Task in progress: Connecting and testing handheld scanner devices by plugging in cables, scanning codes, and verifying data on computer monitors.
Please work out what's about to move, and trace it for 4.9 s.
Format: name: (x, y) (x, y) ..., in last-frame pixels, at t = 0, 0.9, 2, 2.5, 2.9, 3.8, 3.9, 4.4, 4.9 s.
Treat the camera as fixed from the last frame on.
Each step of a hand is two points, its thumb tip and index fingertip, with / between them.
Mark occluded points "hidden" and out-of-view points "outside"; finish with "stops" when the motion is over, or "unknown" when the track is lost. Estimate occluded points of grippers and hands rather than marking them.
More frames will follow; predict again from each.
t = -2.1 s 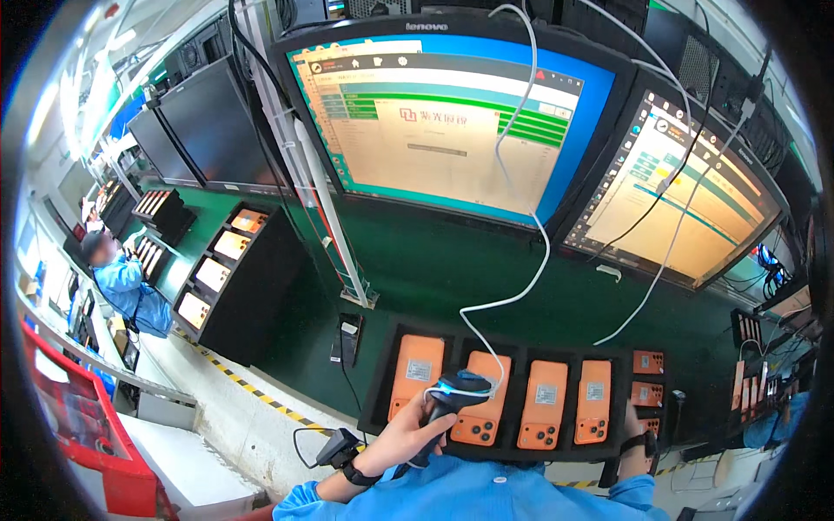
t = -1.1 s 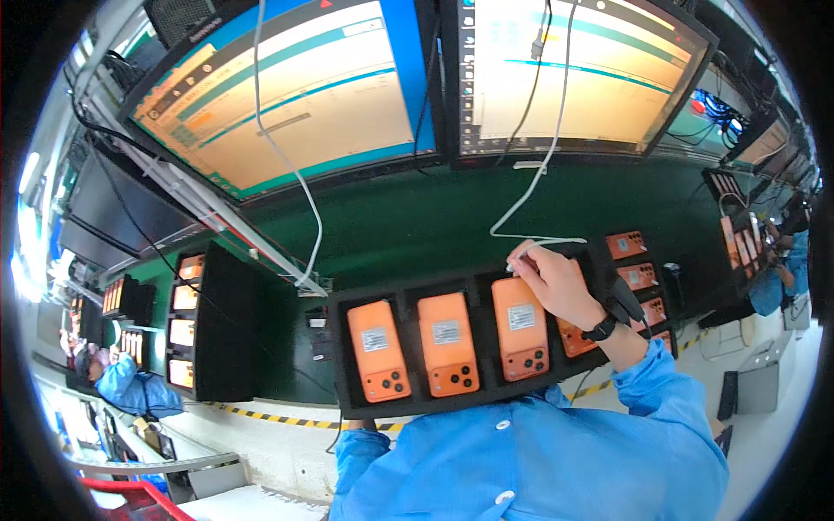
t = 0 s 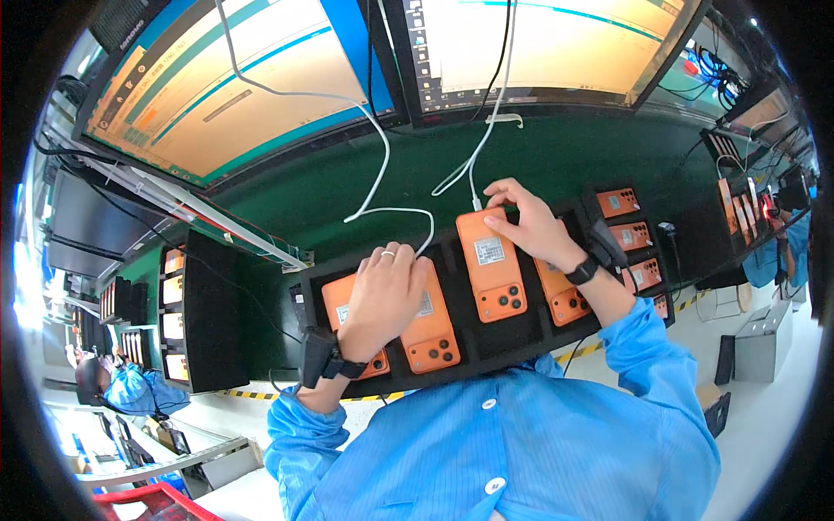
orange smartphone: (429, 326) (420, 328) (421, 318) (454, 295) (591, 346) hidden hidden hidden hidden
white USB cable: (386, 150) (358, 173) (374, 140) (359, 171) (359, 171) hidden hidden hidden hidden
white USB cable: (485, 137) (502, 149) (502, 149) (502, 149) (502, 149) hidden hidden hidden hidden
left hand: (419, 268)/(412, 267) (396, 286)/(407, 282) (408, 296)/(393, 244) (426, 282)/(406, 247) (677, 368)/(693, 345) (728, 235)/(727, 233) (724, 237)/(723, 234) (719, 237)/(716, 237) (700, 172)/(693, 170)
right hand: (490, 219)/(490, 193) (497, 222)/(496, 206) (498, 212)/(499, 182) (572, 335)/(571, 307) (639, 401)/(638, 388) (735, 358)/(732, 355) (742, 342)/(739, 339) (754, 233)/(751, 231) (736, 175)/(735, 176)

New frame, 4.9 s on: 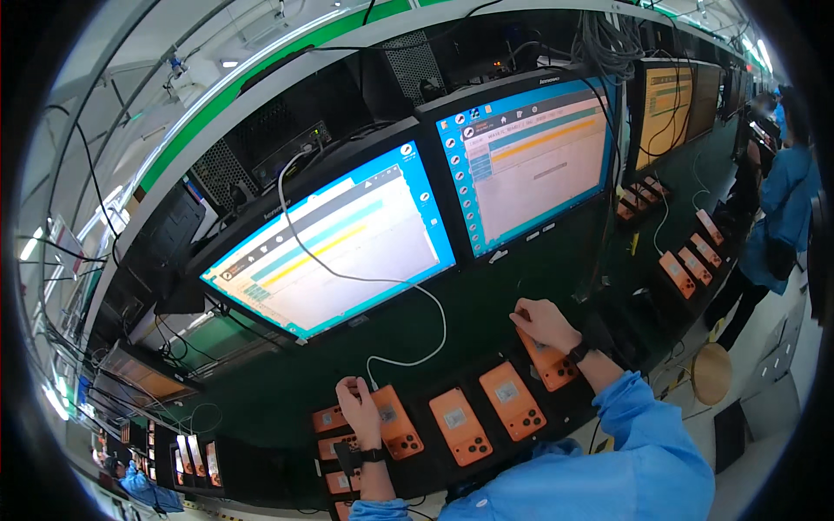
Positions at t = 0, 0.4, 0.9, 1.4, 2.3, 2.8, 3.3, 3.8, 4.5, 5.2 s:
black barcode scanner with yellow label: hidden hidden hidden hidden hidden hidden hidden hidden (404, 455) (438, 450)
black barcode scanner: hidden hidden hidden hidden hidden hidden hidden hidden (590, 350) (553, 386)
white USB cable: (397, 283) (397, 283) (401, 281) (390, 279) (396, 277) (393, 282) (305, 332) (312, 332) (388, 356) (419, 342)
left hand: (363, 381)/(358, 381) (362, 375)/(362, 376) (368, 379)/(368, 387) (378, 378)/(376, 391) (378, 393)/(376, 399) (377, 399)/(378, 405) (372, 463)/(369, 467) (398, 458)/(395, 458) (401, 457)/(403, 449) (443, 450)/(442, 442)
right hand: (513, 317)/(520, 315) (517, 317)/(523, 316) (526, 313)/(527, 311) (529, 313)/(537, 318) (522, 317)/(532, 324) (520, 318)/(530, 325) (594, 326)/(593, 317) (579, 375)/(582, 372) (601, 349)/(579, 361) (563, 390)/(550, 398)

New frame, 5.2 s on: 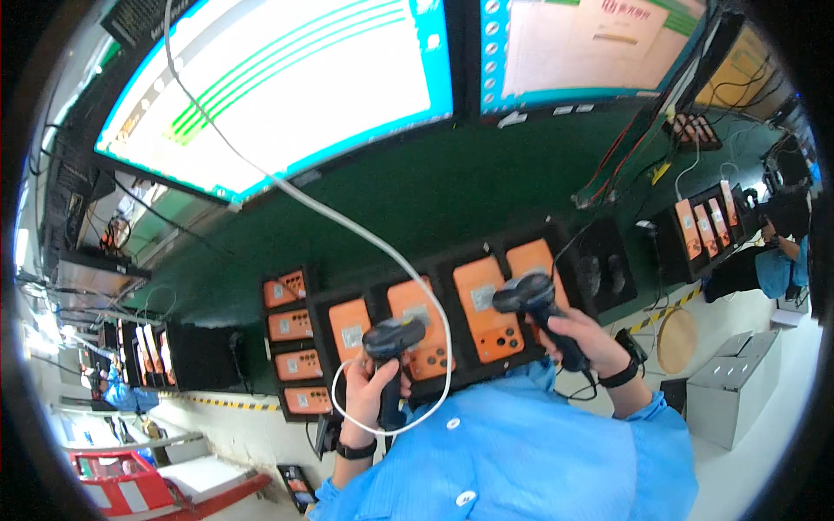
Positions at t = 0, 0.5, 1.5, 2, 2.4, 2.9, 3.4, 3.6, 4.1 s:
orange smartphone: (420, 320) (420, 320) (420, 320) (420, 320) (420, 320) (420, 320) (412, 343) stops
black barcode scanner with yellow label: (391, 357) (387, 354) (270, 370) (234, 350) stops
black barcode scanner: (538, 310) (536, 313) (611, 242) (643, 242) (643, 242) (643, 242) hidden hidden hidden
white USB cable: (371, 238) (353, 232) (319, 229) (306, 220) (357, 196) (427, 145) (421, 163) stops
black USB cable: (586, 224) (590, 223) hidden hidden (610, 216) (519, 207) (536, 213) (526, 210) (481, 179)
left hand: (396, 363)/(396, 350) (391, 362)/(390, 351) (286, 389)/(269, 386) (348, 347)/(355, 349) (284, 342)/(287, 335) (415, 294)/(412, 289) (382, 295)/(388, 309) (388, 308)/(394, 295) (384, 316)/(385, 301)
right hand: (550, 321)/(530, 322) (545, 321)/(529, 327) (608, 273)/(620, 255) (570, 292)/(570, 288) (595, 244)/(594, 256) (477, 277)/(475, 264) (498, 267)/(504, 264) (496, 276)/(505, 269) (486, 265)/(479, 227)

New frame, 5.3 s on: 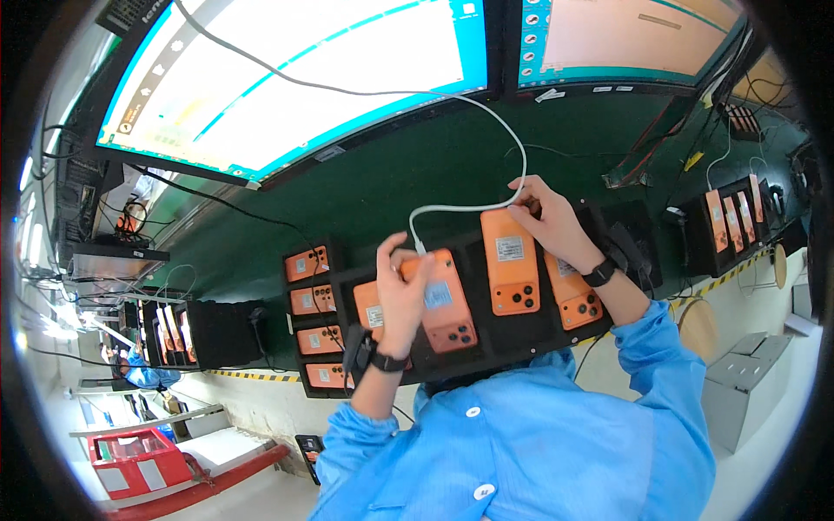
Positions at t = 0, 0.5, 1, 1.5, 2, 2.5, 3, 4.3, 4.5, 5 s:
orange smartphone: (509, 260) (500, 278) (500, 278) hidden hidden hidden hidden hidden hidden hidden
left hand: (430, 258)/(404, 237) (368, 329)/(363, 326) (332, 443)/(342, 438) (300, 443)/(310, 442) (218, 400)/(220, 396) (159, 334)/(158, 331) (168, 315)/(165, 316) (176, 322)/(178, 320) stops
right hand: (514, 214)/(515, 191) (433, 358)/(432, 354) (275, 445)/(273, 441) (237, 417)/(236, 414) (189, 362)/(186, 360) (194, 349)/(193, 347) (174, 318)/(175, 313) (180, 323)/(180, 317) stops

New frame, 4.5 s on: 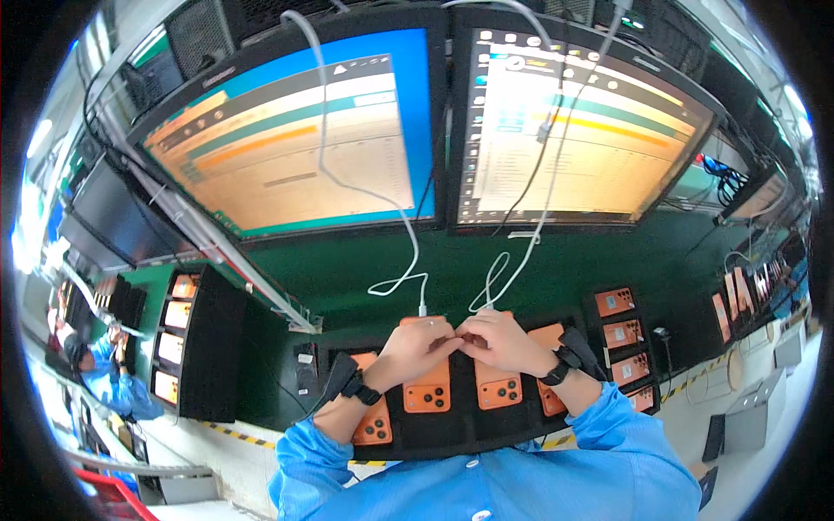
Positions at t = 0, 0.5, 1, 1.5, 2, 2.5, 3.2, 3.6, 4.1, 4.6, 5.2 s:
orange smartphone: (426, 373) (426, 373) (426, 373) (426, 373) (426, 373) (426, 373) (438, 386) (439, 382) (431, 401) (431, 393) (432, 269)
orange smartphone: (496, 375) (496, 375) (496, 375) (497, 361) (501, 387) (501, 387) (501, 387) (501, 387) (501, 387) (504, 384) (483, 269)
black foam phone tray: (459, 396) (459, 396) (459, 396) (459, 396) (459, 396) (459, 396) (459, 396) (459, 396) (459, 396) (464, 391) (455, 273)
white USB cable: (401, 215) (401, 215) (401, 215) (401, 215) (404, 211) (403, 209) (413, 222) (413, 232) (396, 263) (322, 255) (349, 210)
white USB cable: (534, 237) (534, 237) (534, 237) (539, 232) (531, 236) (529, 234) (526, 257) (521, 261) (510, 285) (637, 357) (597, 261)
left hand: (459, 343)/(449, 341) (454, 344)/(450, 339) (447, 341)/(450, 338) (440, 323)/(436, 317) (430, 305)/(414, 312) (434, 300)/(414, 305) (437, 311)/(428, 316) (432, 311)/(428, 312) (443, 347)/(432, 343) (333, 423)/(316, 418) (355, 278)/(346, 273)
right hand: (461, 347)/(462, 337) (459, 349)/(461, 337) (460, 347)/(460, 336) (487, 305)/(502, 306) (482, 326)/(490, 327) (485, 310)/(492, 313) (486, 300)/(493, 305) (486, 295)/(492, 303) (501, 334)/(504, 342) (589, 389)/(601, 385) (548, 268)/(555, 266)

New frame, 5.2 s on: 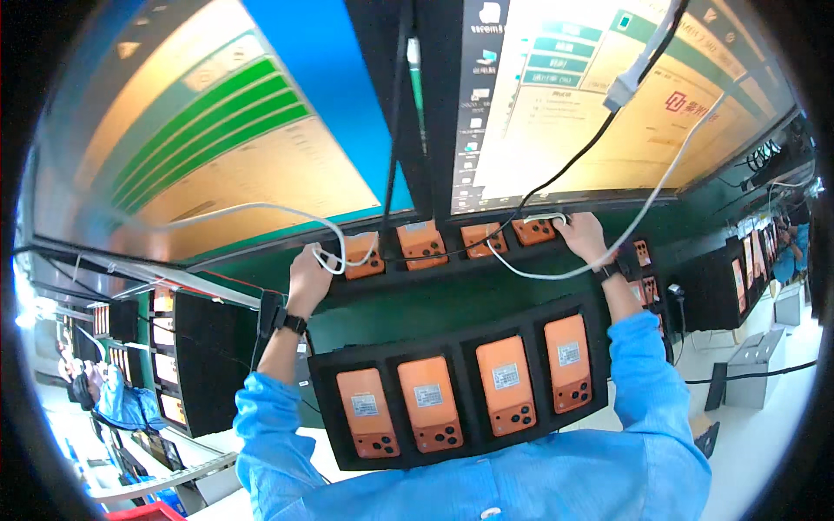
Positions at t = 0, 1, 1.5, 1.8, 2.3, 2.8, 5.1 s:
orange smartphone: (421, 242) (454, 242) stops
orange smartphone: (568, 362) (568, 362) (568, 362) (568, 362) (568, 362) (568, 362) (586, 384)
black foam phone tray: (450, 245) (475, 241) stops
black and blue barcode scanner: hidden hidden (264, 415) (300, 432) (332, 435) (309, 434) hidden
black barcode scanner: hidden hidden (633, 353) (617, 376) (622, 366) (628, 316) hidden
white USB cable: (293, 212) (333, 298) (333, 298) (333, 298) (333, 298) (333, 298) (364, 287)
white USB cable: (625, 234) (629, 229) (629, 229) (629, 229) (629, 229) (629, 229) (571, 269)
left hand: (334, 256)/(323, 251) (343, 380)/(345, 384) (257, 416)/(275, 415) (294, 440)/(300, 428) (330, 444)/(336, 435) (312, 441)/(316, 433) (351, 384)/(353, 371)
right hand: (557, 223)/(565, 219) (584, 350)/(580, 352) (639, 353)/(615, 353) (621, 383)/(604, 383) (631, 365)/(612, 369) (623, 325)/(617, 321) (599, 344)/(602, 338)

